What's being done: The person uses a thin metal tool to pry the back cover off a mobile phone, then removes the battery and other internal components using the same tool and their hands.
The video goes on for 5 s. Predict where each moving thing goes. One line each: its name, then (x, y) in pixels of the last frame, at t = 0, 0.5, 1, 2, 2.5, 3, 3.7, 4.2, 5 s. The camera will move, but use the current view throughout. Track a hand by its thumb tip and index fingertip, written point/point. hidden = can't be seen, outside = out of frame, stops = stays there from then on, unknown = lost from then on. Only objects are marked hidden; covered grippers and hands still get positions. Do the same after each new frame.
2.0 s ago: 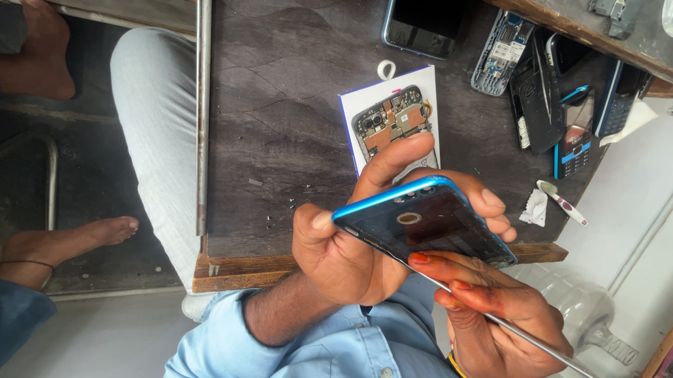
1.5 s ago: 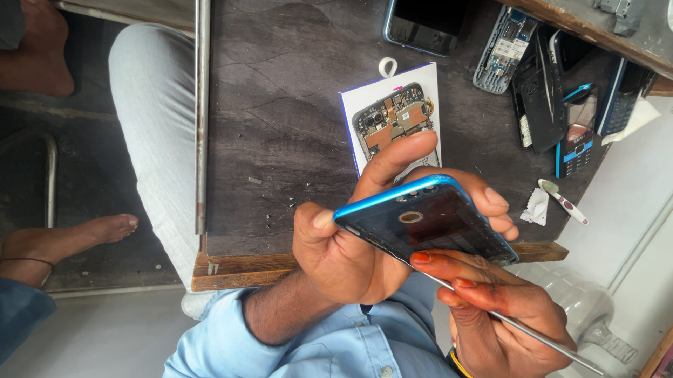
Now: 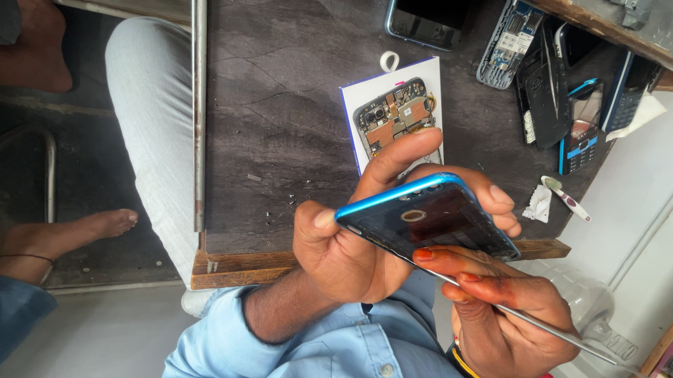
blue phone back cover: (429, 222) (429, 222) (427, 222) (429, 224) (429, 227) (429, 231) (430, 228) (437, 243) (435, 246)
thin metal pry tool: (501, 307) (500, 306) (496, 315) (468, 335) (457, 332) (462, 326) (463, 320) (415, 329) (422, 326)
left hand: (330, 208)/(426, 143) (331, 208)/(427, 144) (328, 209)/(424, 139) (327, 203)/(418, 142) (327, 205)/(420, 147) (327, 208)/(424, 152) (330, 206)/(426, 151) (324, 194)/(426, 149) (328, 197)/(423, 149)
right hand: (469, 286)/(483, 273) (470, 287)/(484, 274) (456, 291)/(470, 278) (439, 309)/(452, 303) (429, 304)/(440, 299) (440, 305)/(454, 294) (437, 302)/(452, 291) (408, 310)/(420, 308) (412, 315)/(429, 306)

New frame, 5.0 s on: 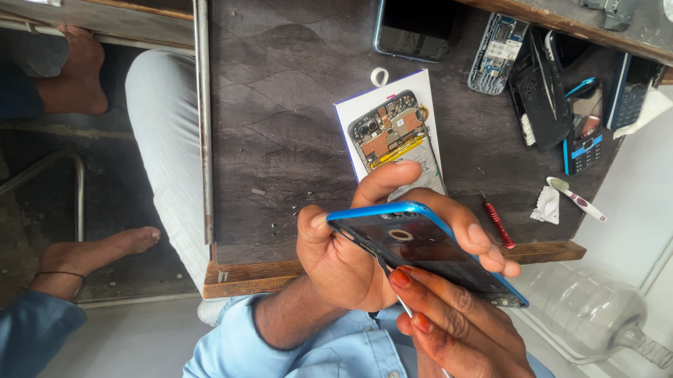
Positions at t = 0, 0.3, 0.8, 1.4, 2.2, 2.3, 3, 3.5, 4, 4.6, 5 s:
blue phone back cover: (426, 252) (427, 251) (424, 249) (423, 244) (425, 247) (424, 247) (407, 254) (428, 245) (437, 259) (431, 290) (392, 256)
thin metal pry tool: (421, 331) (422, 331) (444, 329) (443, 326) (439, 325) (438, 325) (535, 217) (525, 230) (519, 231) (523, 252) (489, 227)
left hand: (325, 208)/(409, 161) (326, 210)/(411, 162) (322, 209)/(411, 164) (322, 210)/(411, 163) (326, 211)/(422, 164) (325, 211)/(421, 162) (315, 206)/(374, 119) (340, 235)/(387, 146) (359, 261)/(395, 160) (348, 337)/(394, 205) (290, 215)/(365, 135)
right hand: (413, 321)/(425, 310) (409, 320)/(424, 312) (435, 317)/(440, 308) (429, 317)/(436, 307) (430, 317)/(434, 304) (438, 320)/(437, 307) (510, 246)/(507, 229) (480, 256)/(478, 226) (483, 258)/(474, 231) (483, 281)/(477, 244) (472, 256)/(477, 226)

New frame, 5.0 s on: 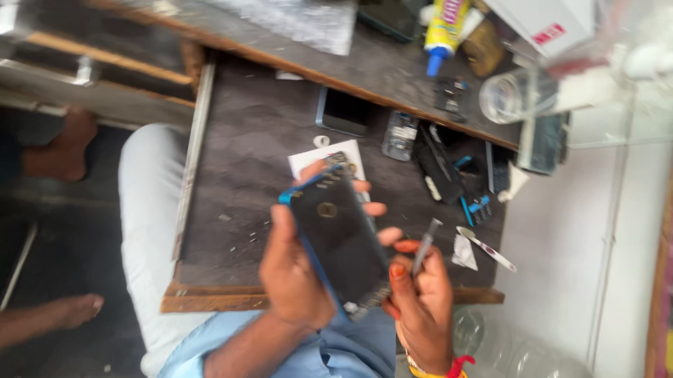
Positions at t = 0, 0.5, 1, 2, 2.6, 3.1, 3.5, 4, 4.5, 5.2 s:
blue phone back cover: (340, 242) (315, 223) (316, 227) (306, 252) (311, 251) (307, 249) (313, 251) (308, 254) (316, 251) (316, 252)
thin metal pry tool: (421, 255) (398, 237) (388, 231) (388, 231) (388, 231) (388, 231) (388, 231) (388, 231) (394, 232) (395, 227)
left hand: (270, 207)/(319, 163) (255, 200)/(292, 154) (253, 202)/(295, 156) (256, 256)/(290, 200) (261, 250)/(299, 198) (264, 247)/(304, 201) (282, 257)/(309, 204) (261, 248)/(303, 196) (277, 250)/(304, 197) (279, 254)/(304, 198)
right hand: (405, 267)/(408, 247) (405, 240)/(409, 224) (409, 215)/(412, 207) (337, 227)/(339, 223) (355, 232)/(358, 220) (349, 229)/(357, 214) (351, 233)/(358, 219) (407, 246)/(410, 235) (399, 246)/(405, 238) (400, 238)/(406, 231)

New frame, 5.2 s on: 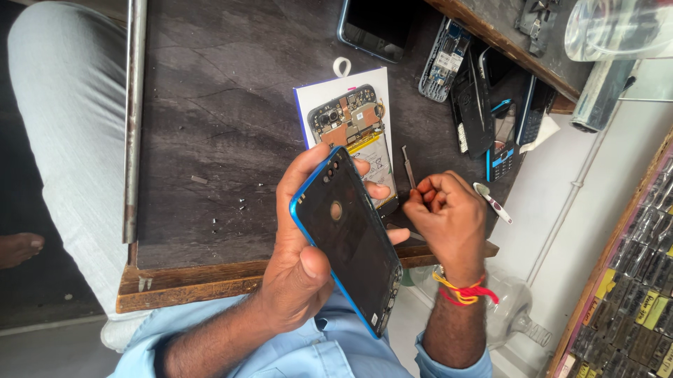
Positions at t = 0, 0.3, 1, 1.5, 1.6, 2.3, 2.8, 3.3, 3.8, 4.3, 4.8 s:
blue phone back cover: (347, 239) (346, 242) (334, 246) (334, 245) (334, 242) (326, 235) (325, 234) (324, 233) (326, 233) (326, 236) (329, 239)
thin metal pry tool: (412, 183) (411, 187) (508, 250) (472, 262) (439, 260) (376, 265) (366, 262) (361, 257) (354, 263) stops
left hand: (306, 256)/(318, 150) (307, 260)/(318, 150) (282, 267)/(302, 152) (286, 273)/(306, 155) (291, 273)/(306, 154) (285, 264)/(302, 154) (286, 264)/(304, 155) (287, 262)/(304, 156) (291, 262)/(305, 157) (289, 264)/(312, 156) (295, 270)/(320, 161)
right hand: (414, 195)/(423, 189) (411, 195)/(423, 190) (512, 235)/(499, 215) (430, 245)/(451, 240) (420, 240)/(443, 240) (395, 231)/(423, 247) (395, 231)/(421, 247) (399, 228)/(422, 245) (400, 229)/(427, 243) (396, 228)/(426, 241) (398, 226)/(423, 239)

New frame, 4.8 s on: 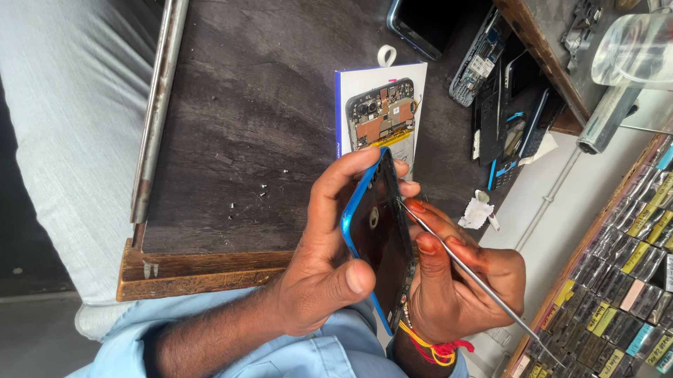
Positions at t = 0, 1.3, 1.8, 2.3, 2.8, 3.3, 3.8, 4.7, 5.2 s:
thin metal pry tool: (480, 281) (483, 276) (483, 278) (483, 274) (488, 269) (490, 269) (490, 275) stops
left hand: (355, 271)/(366, 151) (357, 270)/(369, 147) (356, 275)/(369, 152) (361, 271)/(367, 152) (361, 268)/(370, 151) (360, 267)/(368, 150) (348, 257)/(364, 145) (353, 263)/(369, 148) (354, 264)/(368, 150)
right hand: (436, 230)/(458, 246) (436, 230)/(461, 244) (434, 227)/(457, 244) (436, 223)/(460, 243) (438, 217)/(460, 242) (447, 221)/(470, 238) (439, 228)/(463, 247) (437, 222)/(465, 242) (436, 219)/(458, 244)

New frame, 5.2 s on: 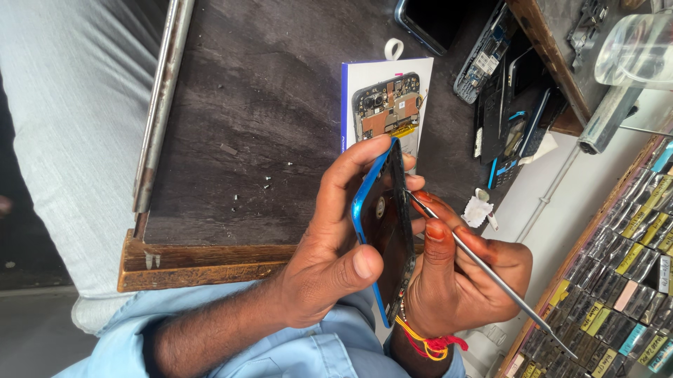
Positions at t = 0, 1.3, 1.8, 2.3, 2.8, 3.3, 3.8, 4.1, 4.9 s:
blue phone back cover: (385, 230) (387, 228) (386, 229) (382, 233) (384, 232) (377, 241) (336, 242) (317, 229) (380, 197)
thin metal pry tool: (491, 274) (490, 277) (488, 278) (501, 285) (497, 292) (564, 223) (465, 176) (512, 194) (512, 194)
left hand: (363, 259)/(374, 144) (368, 262)/(377, 144) (363, 262)/(377, 140) (349, 242)/(368, 137) (353, 246)/(372, 137) (318, 242)/(350, 133) (248, 260)/(289, 150) (203, 252)/(264, 130) (335, 183)/(361, 52)
right hand: (441, 216)/(462, 241) (442, 222)/(470, 242) (439, 220)/(465, 243) (451, 229)/(473, 249) (448, 231)/(476, 253) (500, 201)/(506, 200) (442, 195)/(451, 190) (472, 208)/(489, 196) (400, 218)/(495, 176)

